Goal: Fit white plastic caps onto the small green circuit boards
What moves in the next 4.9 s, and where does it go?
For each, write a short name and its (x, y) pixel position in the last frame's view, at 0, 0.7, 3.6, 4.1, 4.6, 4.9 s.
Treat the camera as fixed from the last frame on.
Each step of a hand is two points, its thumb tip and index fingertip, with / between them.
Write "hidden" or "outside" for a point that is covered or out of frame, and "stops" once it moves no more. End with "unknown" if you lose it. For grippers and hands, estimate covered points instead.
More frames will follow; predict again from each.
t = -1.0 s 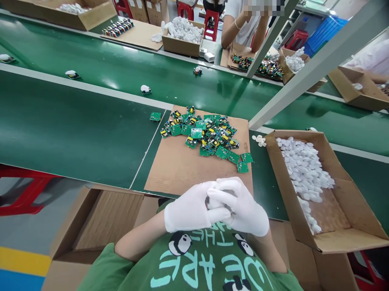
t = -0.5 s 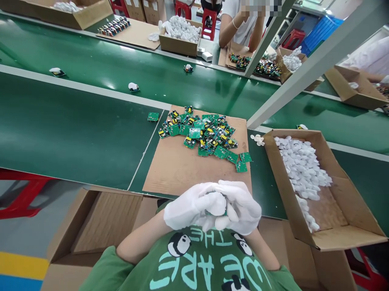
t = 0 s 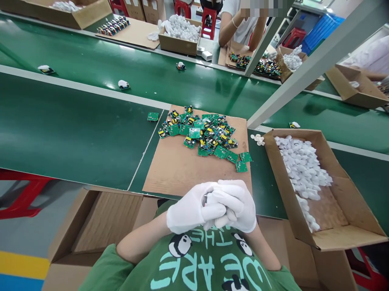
small green circuit board with white cap: (207, 200) hidden (201, 78) stops
left hand: (230, 211)/(228, 220) (205, 177)/(214, 170) unknown
right hand: (216, 224)/(214, 193) (200, 180)/(192, 173) unknown

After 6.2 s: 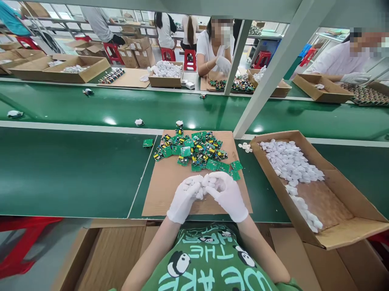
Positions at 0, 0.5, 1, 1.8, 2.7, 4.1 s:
handful of white plastic caps: (202, 186) (191, 186) (200, 193) (199, 193) (198, 193) (197, 196)
left hand: (201, 183)/(204, 181) (191, 180)/(191, 187) (208, 193)/(208, 190) (203, 188)/(206, 189) (208, 200)/(206, 192) (199, 191)/(201, 190)
right hand: (208, 187)/(209, 177) (229, 188)/(229, 182) (206, 197)/(209, 183) (214, 194)/(211, 187) (209, 189)/(202, 182) (202, 201)/(202, 189)

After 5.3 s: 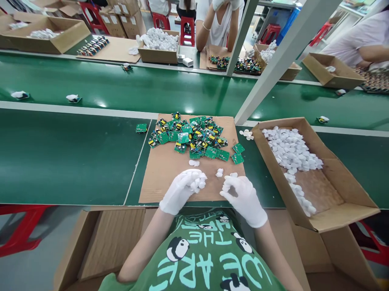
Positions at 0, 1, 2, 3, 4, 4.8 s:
handful of white plastic caps: (197, 181) (201, 182) (205, 180) (190, 176) (193, 185) (181, 181)
left hand: (195, 173)/(201, 175) (207, 182)/(208, 174) (209, 180)/(207, 169) (191, 170)/(194, 166) (198, 189)/(197, 175) (190, 184)/(189, 175)
right hand: (225, 189)/(225, 184) (217, 187)/(216, 183) (237, 185)/(240, 176) (215, 176)/(215, 171) (216, 170)/(213, 168) (196, 180)/(194, 179)

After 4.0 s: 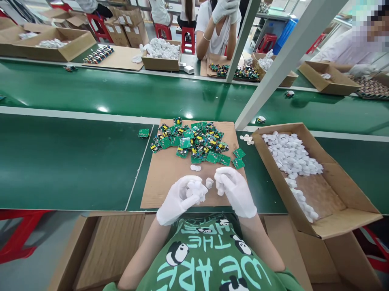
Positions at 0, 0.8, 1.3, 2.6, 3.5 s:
handful of white plastic caps: (195, 190) (183, 186) (190, 193) (197, 194) (191, 190)
left hand: (201, 195)/(199, 180) (192, 188)/(191, 180) (197, 193)/(200, 185) (203, 196)/(201, 188) (196, 182)/(196, 182)
right hand: (218, 174)/(215, 173) (198, 185)/(196, 184) (199, 184)/(198, 181) (210, 185)/(208, 180) (198, 189)/(195, 177)

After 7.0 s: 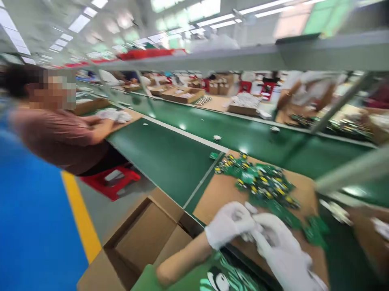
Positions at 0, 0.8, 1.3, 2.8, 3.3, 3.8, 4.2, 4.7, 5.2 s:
handful of white plastic caps: (249, 222) (252, 223) (256, 227) hidden hidden hidden hidden hidden hidden
small green circuit board: hidden hidden hidden hidden hidden (259, 209) (290, 241) (292, 241) (292, 250)
white plastic cap: hidden hidden hidden (319, 253) (337, 269) (329, 282) (336, 267) (305, 251) (303, 253)

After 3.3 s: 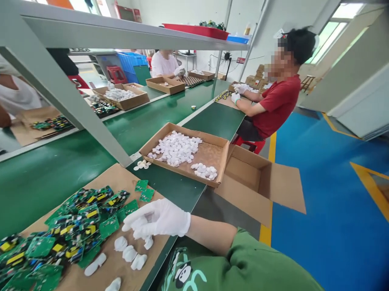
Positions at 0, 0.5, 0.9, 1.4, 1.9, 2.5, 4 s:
small green circuit board: hidden (72, 289) (95, 283) outside (103, 285) outside outside
white plastic cap: (137, 229) (144, 240) (116, 251) (99, 277) (109, 272) hidden hidden
right hand: (133, 240)/(122, 224) (134, 238)/(135, 228) (122, 256)/(116, 257) (104, 275)/(94, 278) (106, 275)/(110, 254) outside outside

